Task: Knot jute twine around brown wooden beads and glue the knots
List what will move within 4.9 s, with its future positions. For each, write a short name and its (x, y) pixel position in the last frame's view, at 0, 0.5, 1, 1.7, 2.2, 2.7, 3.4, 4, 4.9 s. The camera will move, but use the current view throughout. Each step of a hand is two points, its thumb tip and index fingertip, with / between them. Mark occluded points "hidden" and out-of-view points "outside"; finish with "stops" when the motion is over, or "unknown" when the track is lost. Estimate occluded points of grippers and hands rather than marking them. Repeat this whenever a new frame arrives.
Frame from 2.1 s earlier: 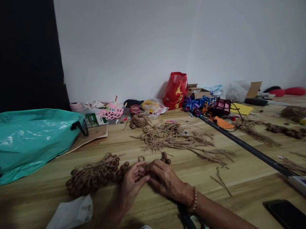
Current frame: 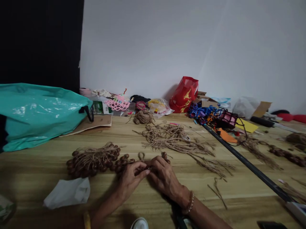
left hand: (149, 171)/(149, 171) (149, 173)/(149, 170) (150, 172)/(149, 175) (146, 166)/(145, 173) (149, 172)/(149, 171) stops

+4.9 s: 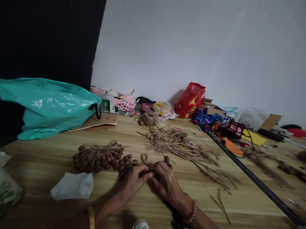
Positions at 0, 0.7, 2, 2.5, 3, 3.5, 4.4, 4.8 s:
left hand: (151, 174)/(151, 177) (147, 164)/(148, 169) (144, 175)/(151, 171) (146, 183)/(151, 181) (144, 180)/(150, 177) (145, 178)/(150, 176) (147, 173)/(149, 172) (150, 174)/(150, 176)
right hand: (151, 176)/(149, 174) (153, 175)/(154, 164) (169, 160)/(165, 164) (167, 159)/(164, 162) (171, 161)/(166, 154) (166, 162)/(162, 166) (155, 176)/(153, 172) (152, 178)/(150, 175)

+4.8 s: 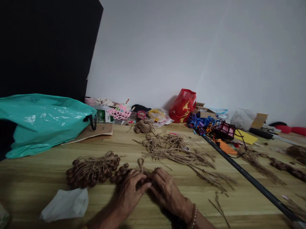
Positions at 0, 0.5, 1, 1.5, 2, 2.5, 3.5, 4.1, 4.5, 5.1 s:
left hand: (148, 184)/(148, 186) (148, 185)/(149, 186) (149, 184)/(147, 192) (148, 186)/(147, 190) (148, 187)/(148, 189) (147, 185)/(147, 189) (148, 185)/(148, 188) (148, 186)/(146, 193) (147, 187)/(147, 188) (147, 186)/(147, 188)

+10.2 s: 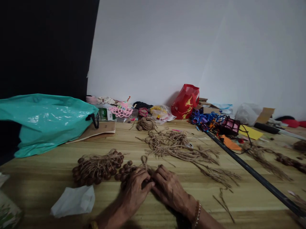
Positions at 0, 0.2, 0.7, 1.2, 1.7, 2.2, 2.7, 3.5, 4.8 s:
left hand: (152, 183)/(151, 186) (153, 183)/(151, 187) (153, 183)/(151, 187) (153, 181)/(152, 186) (152, 179)/(153, 178) (153, 180)/(151, 184) (151, 177)/(150, 175) (148, 183)/(148, 185) (145, 181)/(146, 182)
right hand: (152, 186)/(152, 184) (152, 186)/(151, 184) (153, 186)/(152, 187) (152, 185)/(152, 184) (151, 187)/(153, 178) (153, 185)/(152, 182) (153, 185)/(152, 182) (158, 185)/(160, 179) (161, 179)/(161, 183)

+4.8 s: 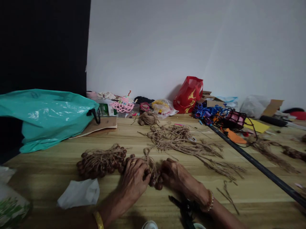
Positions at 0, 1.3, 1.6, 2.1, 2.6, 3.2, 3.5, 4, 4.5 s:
left hand: (148, 174)/(149, 175) (149, 164)/(151, 166) (147, 162)/(149, 168) (150, 167)/(148, 170) (150, 168)/(149, 173) (149, 165)/(152, 168) (151, 168)/(150, 169) (149, 166)/(148, 170) (145, 161)/(146, 164)
right hand: (164, 172)/(164, 176) (151, 168)/(148, 165) (150, 168)/(147, 167) (150, 170)/(147, 168) (151, 170)/(151, 173) (152, 169)/(148, 167) (152, 170)/(149, 168) (151, 170)/(148, 168) (156, 165)/(153, 159)

